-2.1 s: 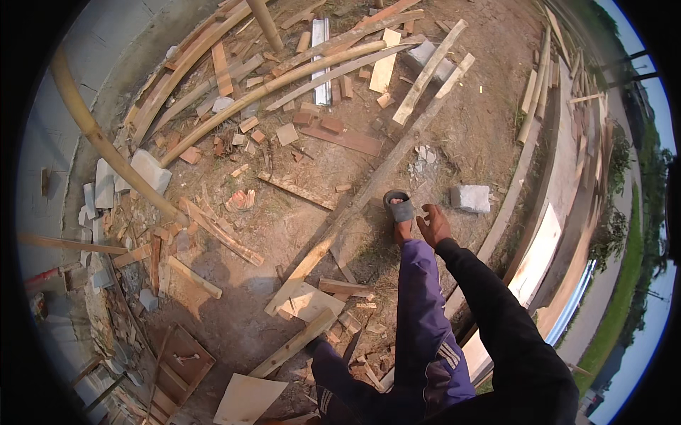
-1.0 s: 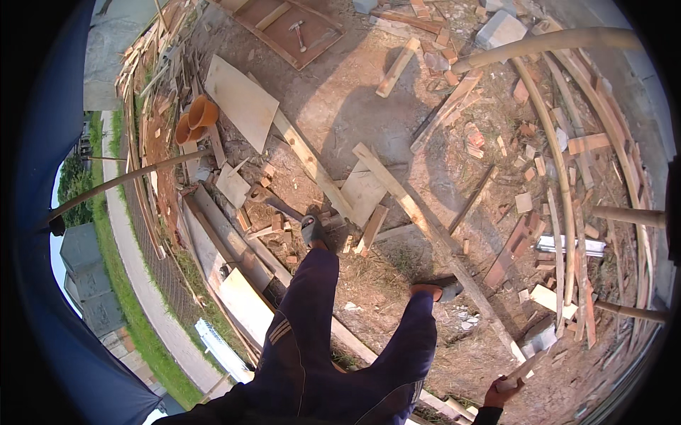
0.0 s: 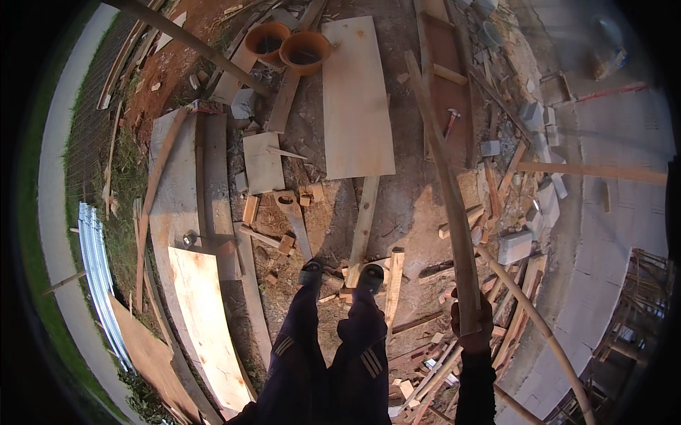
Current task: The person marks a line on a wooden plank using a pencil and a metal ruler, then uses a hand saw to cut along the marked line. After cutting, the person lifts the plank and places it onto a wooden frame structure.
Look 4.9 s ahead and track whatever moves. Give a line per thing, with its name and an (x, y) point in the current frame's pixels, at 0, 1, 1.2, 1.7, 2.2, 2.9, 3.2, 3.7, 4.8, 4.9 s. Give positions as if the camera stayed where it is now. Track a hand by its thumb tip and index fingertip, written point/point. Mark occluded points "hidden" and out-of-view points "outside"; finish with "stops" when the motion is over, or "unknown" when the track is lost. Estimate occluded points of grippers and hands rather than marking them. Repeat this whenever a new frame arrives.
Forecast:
narrow wooden plank: (450, 191) (412, 74) (412, 74) (412, 74) (412, 74) (412, 74) (412, 74) (412, 74) hidden hidden
pale plywood sheet with knots: (356, 98) (356, 98) (356, 98) (356, 98) (360, 87) (394, 67) (386, 62) (389, 61) (407, 68) (407, 68)
orange bucket with nails and a pencil: (304, 52) (304, 52) (304, 52) (304, 52) (310, 58) (282, 79) stops
left hand: (318, 267)/(321, 270) (312, 317)/(323, 319) (268, 265)/(281, 270) (292, 80)/(288, 95) (300, 80)/(302, 85) (256, 109)/(257, 110) (251, 111)/(250, 114) (265, 49)/(250, 56) (349, 3)/(351, 5) outside
right hand: (478, 303)/(462, 289) (438, 247)/(442, 247) (423, 178)/(424, 178) (385, 132)/(403, 131) (380, 120)/(385, 125) (405, 106)/(411, 113) (402, 99)/(407, 106) (406, 104)/(414, 112) (350, 51)/(353, 67) (328, 19)/(320, 35)

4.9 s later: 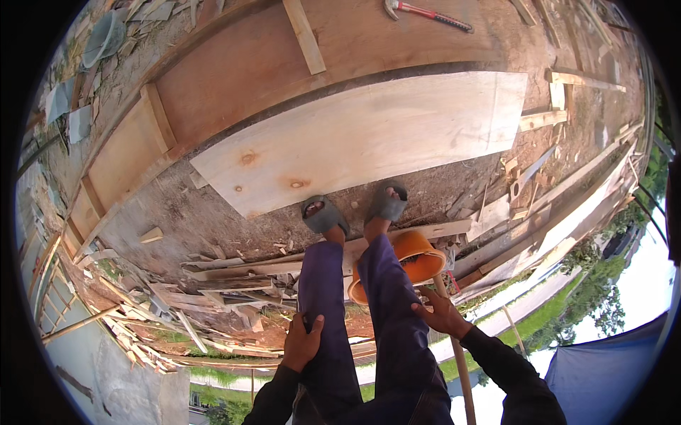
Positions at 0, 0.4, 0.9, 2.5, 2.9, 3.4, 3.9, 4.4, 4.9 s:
narrow wooden plank: hidden hidden hidden (349, 116) (331, 108) (352, 105) (331, 110) (298, 122) (299, 122)
pale plywood sheet with knots: (367, 136) (367, 136) (367, 136) (361, 145) (343, 141) (358, 143) (337, 146) (314, 170) (317, 163)
left hand: (320, 318)/(303, 314) (314, 382)/(310, 380) (172, 181)/(170, 189) (161, 218)/(155, 212) (156, 215)/(154, 212) (159, 204)/(160, 202) (161, 196)/(161, 192) (172, 197)/(173, 193) (171, 198)/(171, 194)
right hand: (414, 307)/(420, 289) (437, 399)/(434, 379) (523, 97)/(529, 92) (519, 99)/(515, 102) (497, 89)/(499, 96) (494, 95)/(494, 94) (505, 105)/(504, 98) (519, 99)/(518, 88) (515, 96)/(516, 88)

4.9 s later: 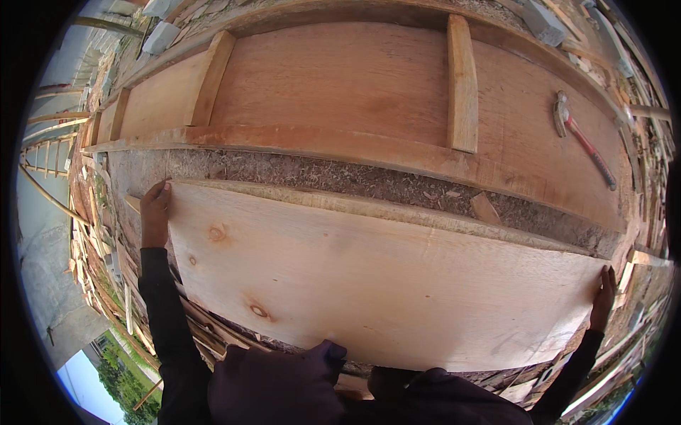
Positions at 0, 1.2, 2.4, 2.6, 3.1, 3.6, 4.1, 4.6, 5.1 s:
narrow wooden plank: (383, 210) (453, 225) (429, 215) (431, 212) (438, 204) (438, 205) (432, 213) (430, 218) (399, 201)
pale plywood sheet with knots: (372, 282) (409, 286) (395, 278) (395, 280) (398, 281) (397, 282) (395, 284) (395, 285) (377, 284)
left hand: (167, 186)/(173, 182) (156, 181)/(161, 176) (161, 170)/(168, 170) (163, 170)/(171, 168) (167, 160)/(181, 147) (161, 167)/(168, 150) (167, 163)/(171, 154) (171, 160)/(174, 160) (184, 165)/(192, 165)
right hand: (604, 277)/(607, 267) (601, 271)/(595, 277) (603, 255)/(596, 253) (602, 260)/(596, 258) (604, 261)/(601, 248) (609, 257)/(607, 249) (607, 257)/(605, 247) (603, 257)/(603, 250) (593, 273)/(592, 263)

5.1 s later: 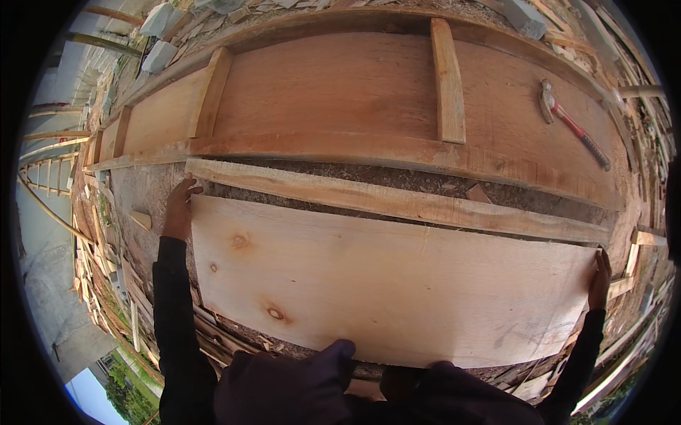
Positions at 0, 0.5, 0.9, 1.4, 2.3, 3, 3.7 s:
narrow wooden plank: (399, 204) (399, 204) (399, 204) hidden hidden hidden (442, 229)
pale plywood sheet with knots: (383, 287) (385, 289) (384, 285) (389, 272) (433, 275) (430, 276) (433, 285)
left hand: (188, 180)/(195, 180) (198, 205)/(199, 208) (179, 189)/(178, 179) (176, 173)/(175, 166) (173, 172)/(180, 164) (168, 175)/(172, 170) (163, 193)/(164, 180)
right hand: (599, 256)/(597, 247) (598, 261)/(596, 255) (610, 262)/(611, 253) (615, 245)/(618, 233) (606, 239)/(606, 231) (604, 242)/(603, 234) (601, 264)/(602, 253)

